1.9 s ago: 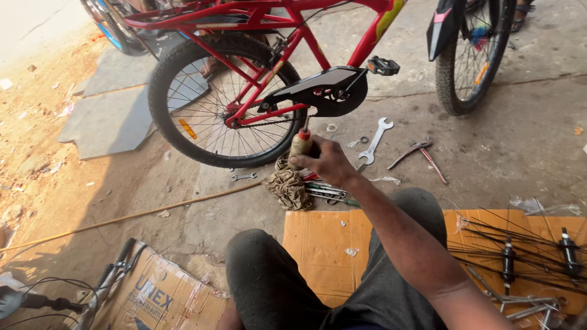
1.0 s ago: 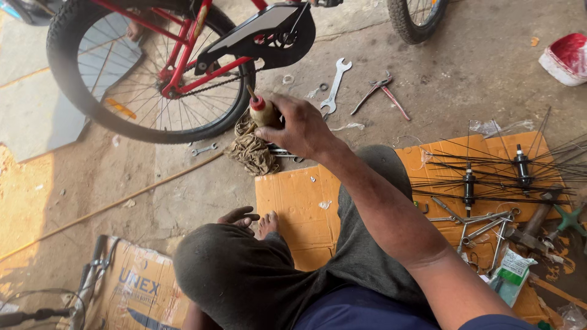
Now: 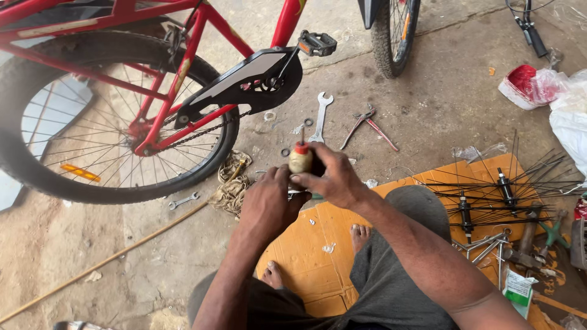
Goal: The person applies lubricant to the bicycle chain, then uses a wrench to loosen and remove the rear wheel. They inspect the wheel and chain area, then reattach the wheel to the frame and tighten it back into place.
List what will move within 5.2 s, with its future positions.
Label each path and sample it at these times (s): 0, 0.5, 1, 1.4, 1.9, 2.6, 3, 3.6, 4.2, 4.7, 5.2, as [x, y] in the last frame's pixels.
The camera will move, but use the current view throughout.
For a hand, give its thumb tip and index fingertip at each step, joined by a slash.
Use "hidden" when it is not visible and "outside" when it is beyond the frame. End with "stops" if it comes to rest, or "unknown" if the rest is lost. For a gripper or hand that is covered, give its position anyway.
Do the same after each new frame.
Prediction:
small oil bottle with red cap: [300, 159] [278, 175] [283, 172] [288, 171] [299, 162] [290, 172] [295, 171] [286, 191] [278, 209] stops
long screwdriver with green handle: [314, 197] [314, 197] [314, 197] [314, 197] [314, 197] [314, 197] [314, 197] [314, 197] [314, 197] [314, 197] [318, 183]
left hand: [306, 195]/[288, 168] [289, 192]/[276, 172] [294, 193]/[284, 171] [298, 190]/[281, 165] [293, 190]/[282, 173] [297, 187]/[280, 165] [260, 183]/[244, 179] [218, 180]/[211, 184] [192, 177]/[191, 191] [192, 182]/[194, 196] [232, 175]/[221, 178]
right hand: [294, 178]/[299, 153] [276, 196]/[276, 163] [278, 195]/[279, 161] [276, 193]/[281, 163] [284, 187]/[293, 153] [283, 191]/[293, 168] [292, 176]/[298, 167] [277, 209]/[275, 195] [301, 202]/[295, 194] [306, 202]/[302, 193] [309, 202]/[308, 194]

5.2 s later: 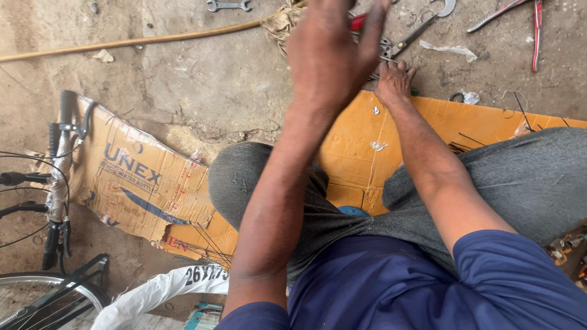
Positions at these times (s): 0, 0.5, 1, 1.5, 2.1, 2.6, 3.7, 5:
long screwdriver with green handle: [428, 70] [473, 50] [554, 15] [482, 47] [494, 41] [551, 104] [364, 139] [319, 166]
long silver ring wrench: hidden [390, 72] outside [494, 68] outside outside [443, 97] [391, 137]
left hand: [381, 4]/[355, 0] [438, 9]/outside [534, 18]/[498, 31] [488, 54]/[488, 61] [495, 50]/[469, 66] [502, 126]/[477, 120] [347, 135]/[335, 145] [318, 195]/[316, 181]
right hand: [378, 83]/[382, 73] [391, 82]/[401, 84] [522, 55]/[510, 70] [484, 106]/[467, 111] [585, 110]/[545, 102] [578, 114]/[561, 96] [447, 115]/[448, 110] [396, 146]/[398, 144]

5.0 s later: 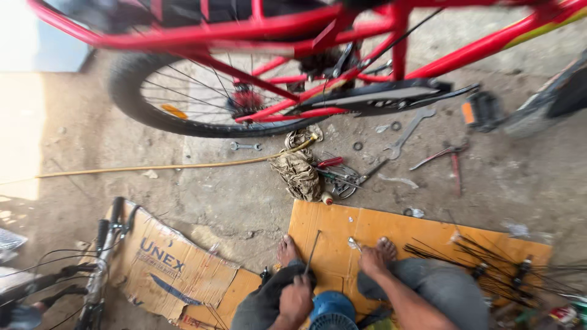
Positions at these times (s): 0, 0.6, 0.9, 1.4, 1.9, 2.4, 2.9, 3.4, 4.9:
long screwdriver with green handle: [307, 269] outside outside outside outside outside outside hidden hidden
long silver ring wrench: [359, 247] [434, 329] outside outside outside outside outside outside outside
left hand: [306, 293]/[305, 280] outside outside outside outside outside outside unknown
right hand: [362, 255]/[363, 251] outside outside outside outside outside outside outside outside

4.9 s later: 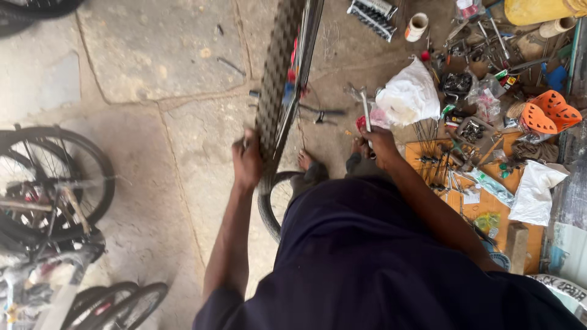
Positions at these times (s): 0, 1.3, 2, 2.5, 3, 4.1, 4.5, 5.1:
long silver ring wrench: [367, 117] [443, 88] [430, 11] outside outside outside outside outside
left hand: [248, 126]/[268, 142] [269, 124]/[270, 124] outside outside outside outside outside outside
right hand: [362, 129]/[360, 136] [437, 101]/[434, 106] [431, 27]/[426, 29] outside outside outside outside outside

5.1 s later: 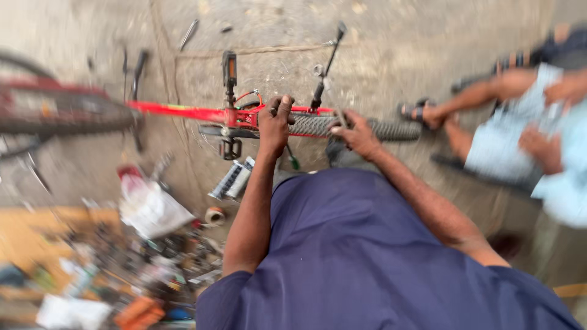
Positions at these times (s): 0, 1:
long screwdriver with green handle: [286, 142] [292, 114]
long silver ring wrench: [335, 101] [370, 99]
left hand: [287, 101]/[292, 105] [284, 122]/[283, 116]
right hand: [334, 131]/[333, 119] [385, 114]/[378, 107]

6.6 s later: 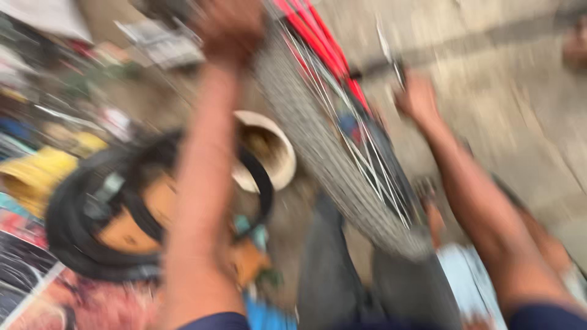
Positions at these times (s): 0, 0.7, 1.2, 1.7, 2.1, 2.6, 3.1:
long screwdriver with green handle: hidden [215, 42] [262, 117] [335, 148] [319, 139] [300, 130] [294, 123]
long silver ring wrench: [390, 55] [396, 112] [401, 113] [392, 117] [391, 109] [394, 122] [395, 112]
knobby-tyred rear bicycle wheel: [335, 147] [347, 135] [354, 140] stops
left hand: [240, 2]/[240, 15] [262, 7]/[258, 4] [258, 104]/[253, 90] [306, 110]/[319, 119] [306, 106]/[317, 111] [301, 115]/[317, 125] [297, 111]/[311, 117]
right hand: [391, 85]/[401, 72] [392, 121]/[400, 115] [402, 126]/[400, 112] [406, 127]/[390, 107] [403, 127]/[390, 105] [414, 135]/[400, 114] [410, 130]/[391, 107]

